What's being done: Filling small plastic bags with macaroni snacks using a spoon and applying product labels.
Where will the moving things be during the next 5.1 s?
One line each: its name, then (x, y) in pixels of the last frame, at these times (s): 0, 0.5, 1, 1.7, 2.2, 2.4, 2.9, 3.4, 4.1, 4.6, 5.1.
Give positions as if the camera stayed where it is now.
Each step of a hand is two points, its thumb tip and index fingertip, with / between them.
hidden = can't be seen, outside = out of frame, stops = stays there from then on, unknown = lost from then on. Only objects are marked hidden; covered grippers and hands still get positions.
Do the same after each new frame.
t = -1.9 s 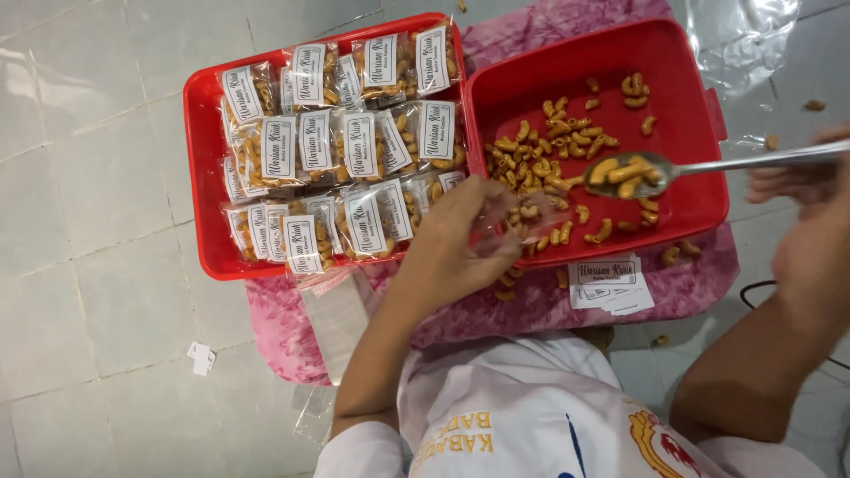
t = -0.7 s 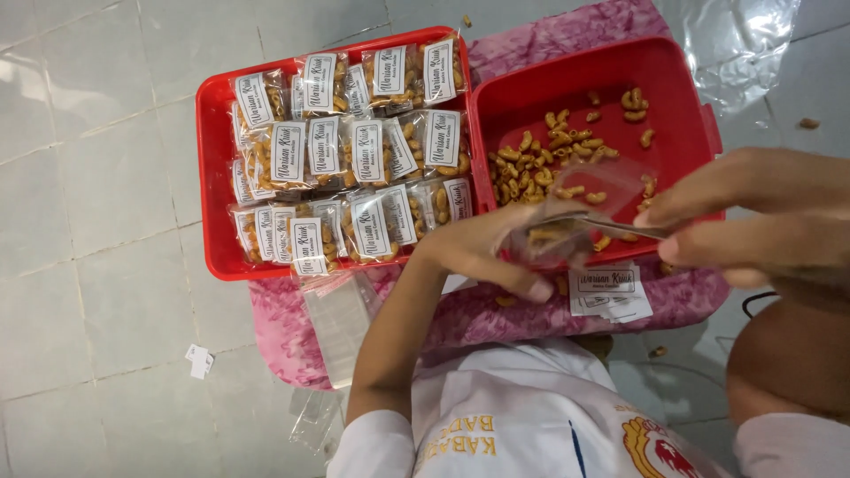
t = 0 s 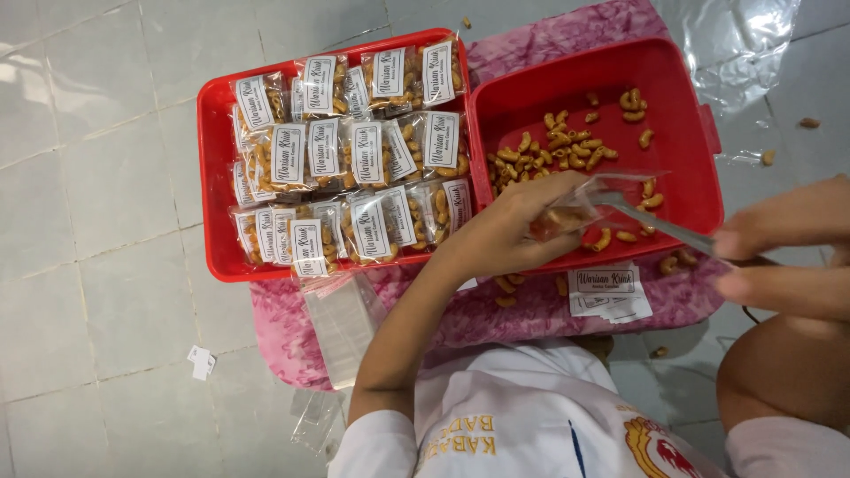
metal spoon: (644, 218) (755, 129) (632, 172) (650, 175) (668, 178) (604, 227) (668, 194) (707, 111) (658, 180) (673, 177) (686, 175)
small clear plastic bag of macaroni: (584, 206) (546, 196) (532, 196) (538, 200) (564, 205) (559, 209) (549, 204) (504, 195) (496, 192) (547, 205) (576, 216)
left hand: (575, 239)/(597, 201) (561, 221)/(583, 188) (546, 227)/(512, 230) (554, 233)/(545, 228) (568, 242)/(578, 205) (567, 244)/(587, 193) (550, 246)/(580, 183) (518, 227)/(545, 175) (505, 238)/(537, 176) (553, 248)/(578, 191) (564, 266)/(599, 187)
right hand: (738, 286)/(737, 292) (818, 201)/(797, 174) (688, 143)/(676, 150) unknown

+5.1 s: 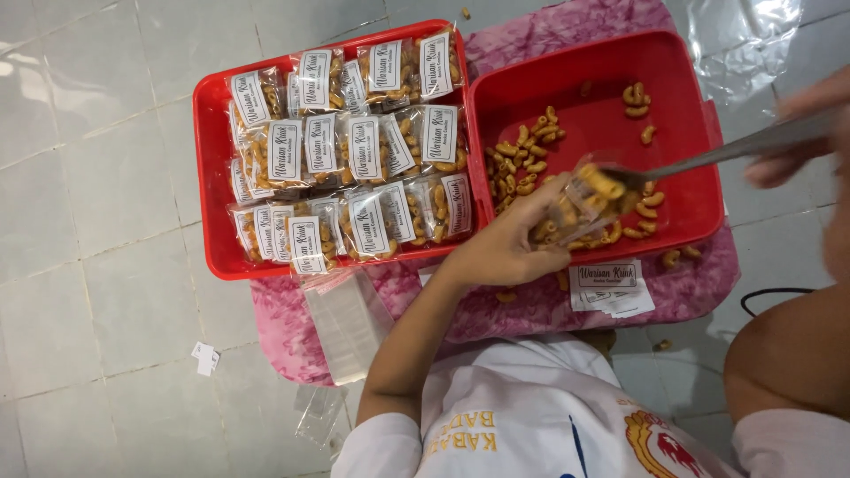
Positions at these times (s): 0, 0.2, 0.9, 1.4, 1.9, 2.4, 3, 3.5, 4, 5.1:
metal spoon: (684, 165) (617, 208) (675, 173) (629, 136) (644, 116) (657, 114) (702, 88) (685, 98) (628, 131) (715, 127)
small clear plastic bag of macaroni: (571, 208) (568, 206) (551, 200) (554, 207) (559, 207) (568, 203) (583, 186) (585, 217) (503, 193) (513, 197)
left hand: (560, 259)/(594, 178) (559, 239)/(605, 170) (539, 243)/(590, 149) (532, 222)/(583, 206) (541, 162)/(576, 157) (562, 179)/(568, 215) (595, 229)/(601, 192) (582, 257)/(634, 189) (526, 243)/(540, 163) (480, 214)/(555, 169)
right hand: (820, 112)/(768, 104) (728, 235)/(682, 220) (779, 230)/(749, 190) (563, 183)/(570, 154) (592, 134)/(620, 144) (590, 129)/(605, 138) (621, 100)/(636, 106) (610, 130)/(612, 121) (672, 89)/(647, 106) outside/(787, 74)

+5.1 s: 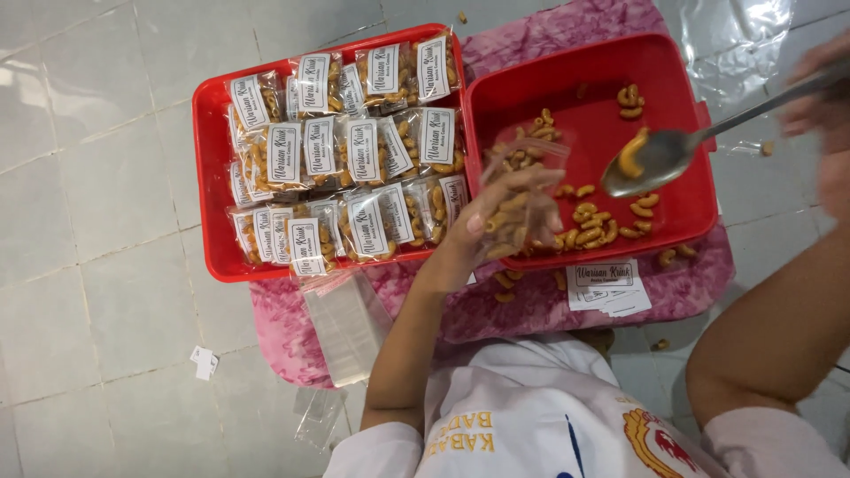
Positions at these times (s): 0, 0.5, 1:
metal spoon: (717, 129) (636, 175) hidden
small clear plastic bag of macaroni: (515, 199) (556, 210) (520, 148)
left hand: (483, 216)/(558, 171) (570, 276)/(594, 191) (530, 141)/(553, 114)
right hand: outside/(789, 77) (808, 240)/(746, 210) unknown

